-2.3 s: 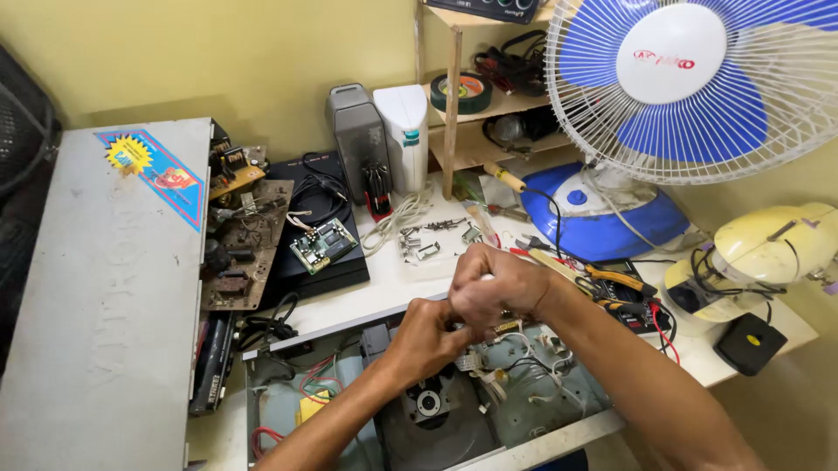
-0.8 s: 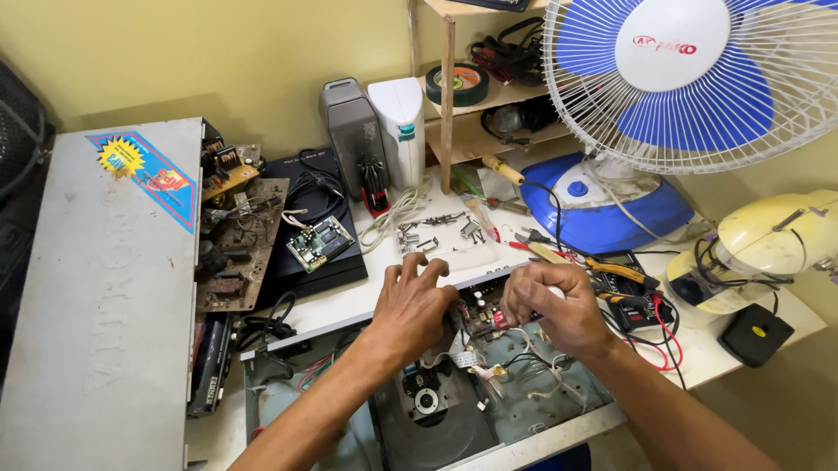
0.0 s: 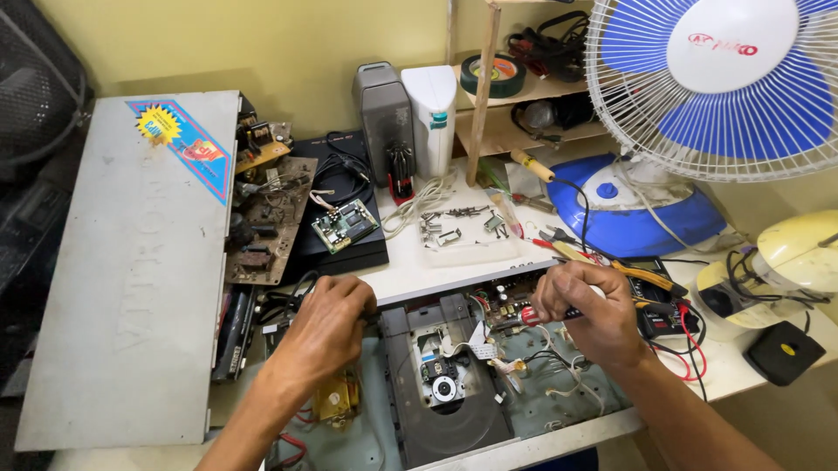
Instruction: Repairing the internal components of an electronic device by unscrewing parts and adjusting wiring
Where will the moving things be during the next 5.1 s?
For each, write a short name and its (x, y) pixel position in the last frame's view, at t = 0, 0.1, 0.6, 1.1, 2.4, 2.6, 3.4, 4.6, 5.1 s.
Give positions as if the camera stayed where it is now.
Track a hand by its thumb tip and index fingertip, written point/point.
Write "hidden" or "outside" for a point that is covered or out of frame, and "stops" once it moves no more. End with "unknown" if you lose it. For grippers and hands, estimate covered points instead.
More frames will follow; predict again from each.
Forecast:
screwdriver with red, white and black handle: (534, 315) (532, 317) (530, 319) (538, 326) (568, 265) (564, 271) (564, 282) stops
left hand: (360, 323)/(365, 316) (349, 338)/(363, 319) (343, 318)/(361, 302) (368, 310)/(401, 281) (461, 345)/(503, 330) (453, 347)/(479, 333) (439, 324)/(460, 321) (442, 327)/(461, 323) (450, 342)/(470, 332)
right hand: (558, 278)/(565, 315) (557, 283)/(562, 319) (552, 289)/(558, 321) (544, 315)/(544, 312) (571, 294)/(573, 270) (567, 295)/(565, 276) (474, 310)/(494, 303) (478, 308)/(486, 319) (498, 315)/(485, 303)

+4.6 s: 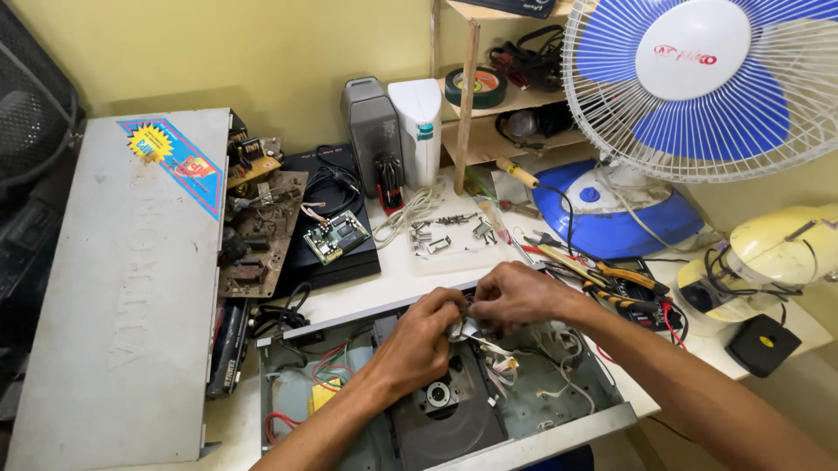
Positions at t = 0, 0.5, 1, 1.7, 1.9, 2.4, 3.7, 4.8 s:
left hand: (437, 331)/(456, 326) (445, 345)/(465, 335) (443, 339)/(463, 334) (443, 344)/(460, 343) (444, 349)/(459, 346) (447, 354)/(462, 349) (449, 354)/(466, 345) (448, 356)/(467, 344)
right hand: (472, 311)/(480, 322) (491, 318)/(479, 307) (474, 304)/(489, 302) (475, 303)/(482, 315) (471, 305)/(490, 305) (474, 302)/(480, 313) (464, 305)/(476, 313) (471, 301)/(480, 312)

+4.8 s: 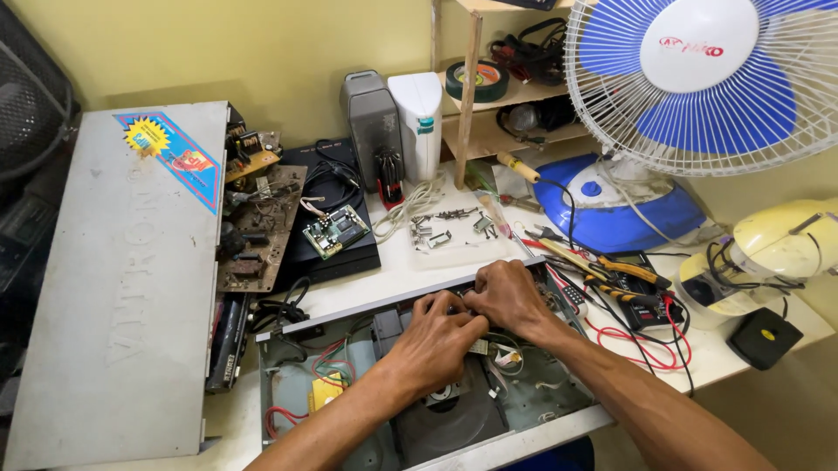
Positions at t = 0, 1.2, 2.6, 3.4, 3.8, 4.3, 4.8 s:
left hand: (452, 351)/(470, 339) (464, 344)/(475, 338) (465, 345)/(476, 339) (473, 344)/(480, 333) stops
right hand: (474, 296)/(483, 307) (474, 298)/(486, 307) (481, 295)/(496, 307) (479, 297)/(501, 303) (481, 296)/(498, 301) (478, 290)/(485, 292) (479, 296)/(494, 306)

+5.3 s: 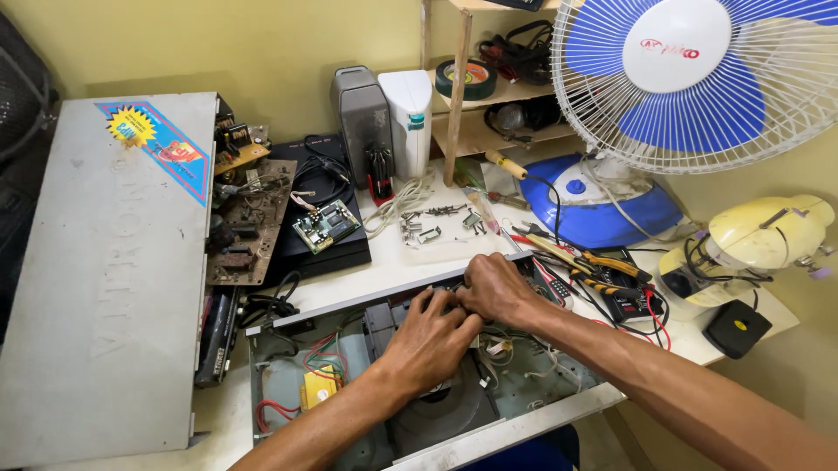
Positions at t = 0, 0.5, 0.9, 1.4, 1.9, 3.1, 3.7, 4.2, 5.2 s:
right hand: (464, 291)/(477, 303) (466, 289)/(482, 294) (453, 293)/(474, 300) (460, 292)/(479, 302) (486, 282)/(474, 277) (466, 291)/(472, 288) (464, 287)/(472, 288) (470, 291)/(465, 284) (462, 291)/(465, 285)

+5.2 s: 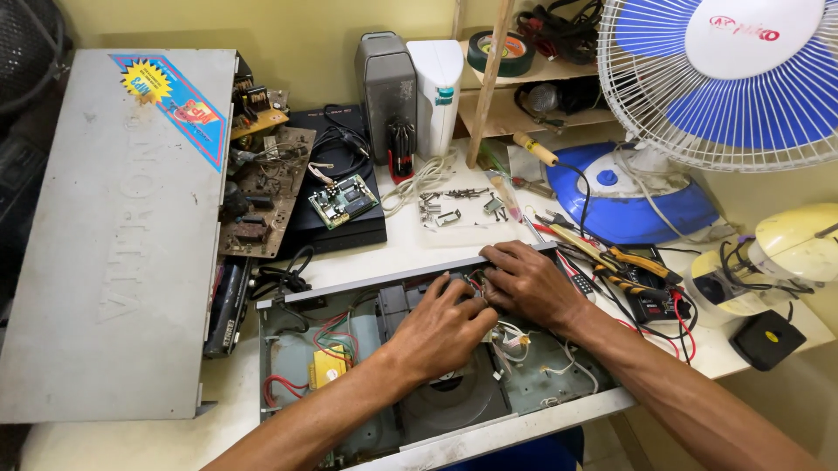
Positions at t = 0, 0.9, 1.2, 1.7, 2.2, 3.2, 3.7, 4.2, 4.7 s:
right hand: (482, 279)/(485, 274) (482, 277)/(484, 273) (492, 271)/(492, 263) (476, 277)/(485, 280) (482, 282)/(503, 286) (482, 275)/(486, 285) (484, 276)/(489, 289) (503, 273)/(490, 270) (483, 281)/(486, 281)

